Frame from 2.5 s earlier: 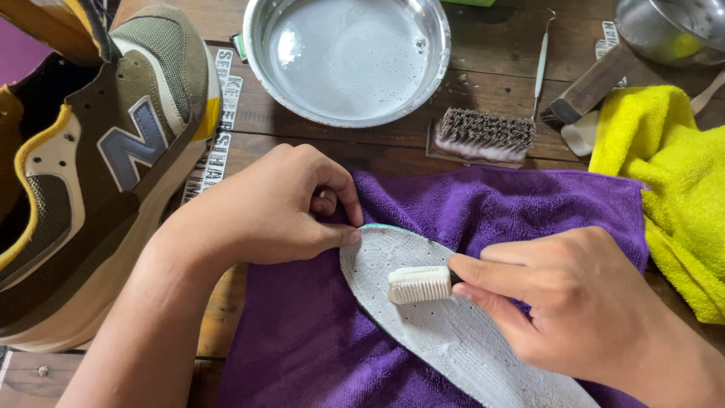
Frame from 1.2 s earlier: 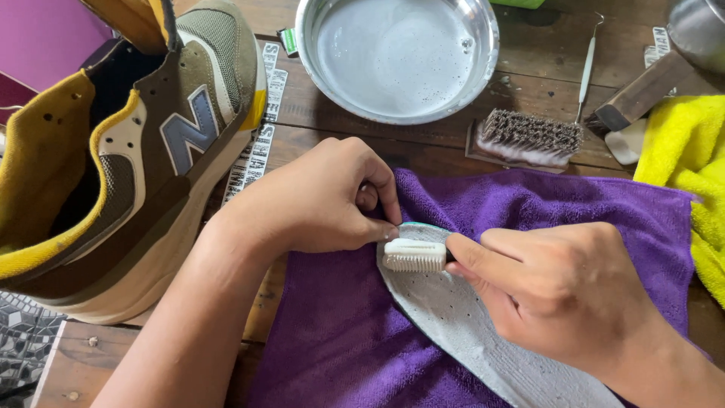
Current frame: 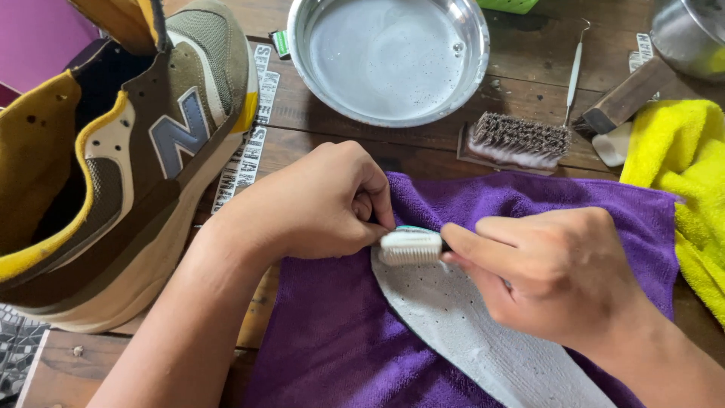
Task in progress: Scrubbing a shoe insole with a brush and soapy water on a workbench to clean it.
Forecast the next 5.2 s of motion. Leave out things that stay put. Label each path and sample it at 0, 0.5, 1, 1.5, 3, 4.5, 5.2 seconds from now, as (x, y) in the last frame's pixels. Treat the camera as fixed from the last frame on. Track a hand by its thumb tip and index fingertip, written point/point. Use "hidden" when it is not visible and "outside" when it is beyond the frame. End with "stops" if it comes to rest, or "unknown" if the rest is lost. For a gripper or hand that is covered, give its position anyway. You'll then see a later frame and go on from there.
small white brush with black handle: (427, 247) (431, 257) (428, 260) (435, 273) (448, 265) (447, 293) (478, 262)
gray shoe insole with teal edge: (485, 326) (484, 323) (483, 326) (489, 327) (493, 338) (496, 342) (498, 335)
left hand: (371, 231)/(385, 242) (377, 238)/(385, 244) (379, 241)/(386, 246) (378, 241)/(385, 245) (377, 244)/(388, 242) (373, 243)/(386, 249) (384, 248)/(387, 242)
right hand: (458, 242)/(446, 236) (461, 255)/(451, 248) (457, 253)/(453, 252) (457, 272)/(452, 260) (467, 260)/(463, 259) (467, 286)/(462, 284) (495, 254)/(490, 250)

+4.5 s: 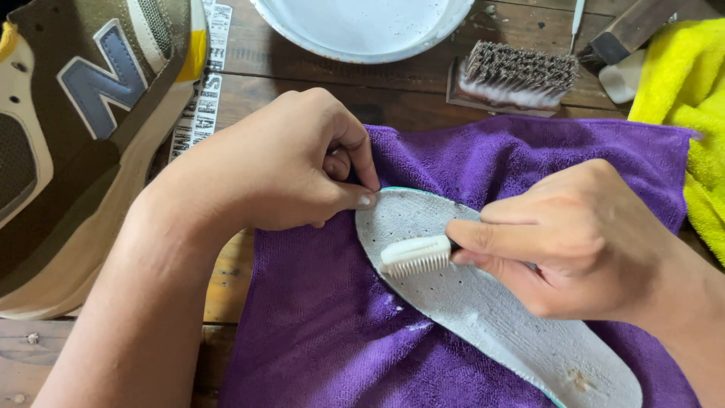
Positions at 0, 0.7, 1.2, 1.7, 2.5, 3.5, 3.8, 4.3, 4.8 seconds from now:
small white brush with black handle: (436, 252) (470, 216) (445, 199) (434, 212) (468, 253) (459, 218) (417, 205) (428, 237) (481, 295)
left hand: (353, 202)/(368, 208) (366, 206)/(369, 200) (354, 207)/(347, 222) (360, 211)/(336, 208) (363, 210)/(339, 208) (367, 215)/(349, 219) (336, 200)/(333, 215) (343, 208)/(339, 211) (354, 210)/(339, 210)
right hand: (458, 243)/(453, 241) (489, 206)/(484, 202) (467, 193)/(467, 180) (458, 199)/(448, 196) (486, 244)/(475, 235) (477, 207)/(480, 200) (437, 191)/(433, 183) (446, 220)/(437, 216) (500, 284)/(485, 267)

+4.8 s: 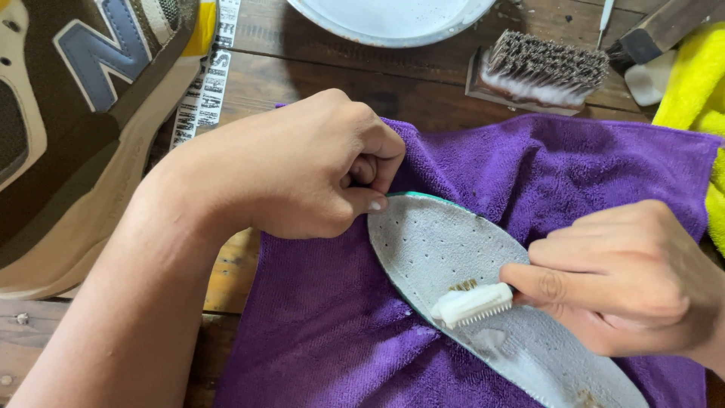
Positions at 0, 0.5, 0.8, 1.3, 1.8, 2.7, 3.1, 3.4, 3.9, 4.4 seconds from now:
small white brush with black handle: (494, 299) (524, 313) (545, 198) (564, 205) (552, 164) (692, 367) (677, 353) (667, 345) (492, 181) (441, 178)
gray shoe insole with teal edge: (498, 306) (501, 303) (513, 312) (531, 325) (490, 308) (487, 296) (494, 299) (492, 296) (490, 290) (483, 282)
left hand: (366, 204)/(351, 204) (359, 206)/(342, 209) (394, 225)/(365, 228) (433, 235)/(372, 245) (352, 221)/(337, 240) (374, 194)/(363, 205) (380, 195)/(381, 208) (379, 190)/(383, 189) (373, 189)/(366, 199) (349, 180)/(363, 206)
right hand: (515, 289)/(500, 270) (552, 304)/(526, 284) (552, 189)/(554, 176) (571, 193)/(566, 185) (534, 222)/(543, 143) outside/(696, 389) unknown

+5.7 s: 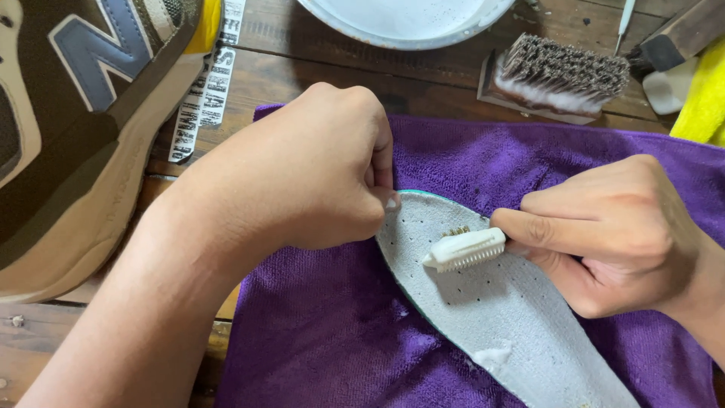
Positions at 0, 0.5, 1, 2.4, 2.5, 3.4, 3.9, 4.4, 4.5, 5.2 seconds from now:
small white brush with black handle: (486, 245) (512, 282) (545, 329) (525, 330) (539, 356) (485, 283) (547, 361) (424, 240) (435, 264) (521, 194)
gray shoe insole with teal edge: (501, 312) (502, 313) (505, 316) stops
left hand: (361, 198)/(374, 219) (339, 198)/(368, 219) (352, 198)/(369, 213) (385, 208)/(375, 218) (378, 208)/(373, 218) (376, 204)/(373, 218) (378, 210)/(371, 219) (367, 199)/(378, 216) (380, 208)/(380, 213) (377, 208)/(377, 220)
right hand: (511, 231)/(487, 212) (535, 282)/(511, 250) (570, 323)/(539, 297) (558, 318)/(526, 300) (563, 346)/(532, 319) (517, 266)/(491, 257) (577, 350)/(540, 322) (454, 221)/(433, 216) (468, 238)/(446, 245) (529, 186)/(523, 179)

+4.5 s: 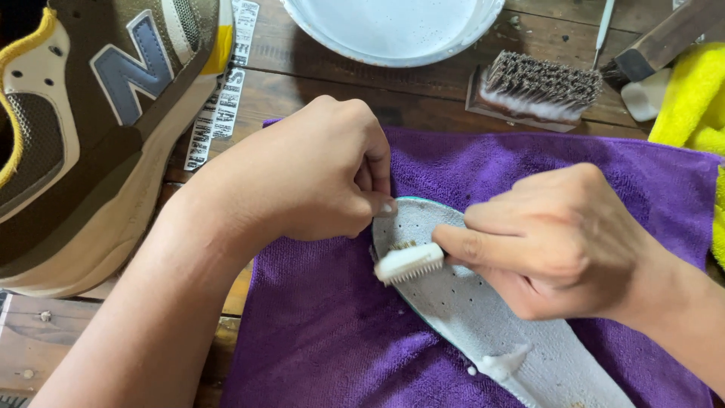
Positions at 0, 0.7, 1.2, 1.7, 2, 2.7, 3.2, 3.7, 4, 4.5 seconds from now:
small white brush with black handle: (427, 258) (505, 192) (457, 196) (518, 252) (559, 302) (460, 183) (443, 201) (465, 234) (492, 270) (555, 340)
left hand: (377, 208)/(377, 213) (372, 207)/(373, 219) (351, 198)/(376, 219) (371, 210)/(374, 222) (369, 208)/(374, 214) (363, 218)/(351, 235) (342, 207)/(347, 238) (331, 215)/(350, 243) (345, 215)/(352, 241) (351, 214)/(355, 237)
right hand: (457, 233)/(437, 240) (512, 185)/(507, 178) (465, 190)/(457, 179) (531, 249)/(517, 229) (574, 301)/(553, 275) (476, 175)/(472, 171) (455, 198)/(444, 181) (478, 229)/(462, 207) (509, 259)/(496, 247) (570, 343)/(551, 310)

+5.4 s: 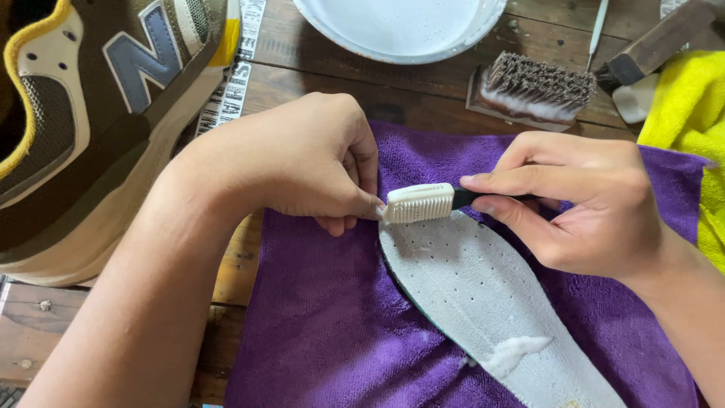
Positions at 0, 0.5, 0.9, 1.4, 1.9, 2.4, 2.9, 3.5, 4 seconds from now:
small white brush with black handle: (445, 199) (442, 197) (443, 205) (457, 237) (469, 262) (506, 309) (556, 288) (574, 248) (655, 251)
gray shoe insole with teal edge: (494, 314) (489, 312) (489, 308) (494, 310) (501, 308) (507, 312) (511, 316) (516, 323) (485, 264)
left hand: (371, 215)/(363, 222) (356, 205)/(359, 225) (341, 202)/(360, 228) (350, 203)/(361, 226) (351, 205)/(365, 227) (359, 211)/(364, 227) (378, 206)/(388, 214) (408, 221)/(373, 225) (400, 124)/(374, 141)
right hand: (468, 195)/(467, 184) (462, 193)/(462, 189) (469, 199)/(462, 195) (485, 231)/(477, 223) (497, 252)/(487, 246) (542, 299)/(530, 299) (579, 284)/(569, 270) (593, 250)/(582, 244) (678, 266)/(613, 266)

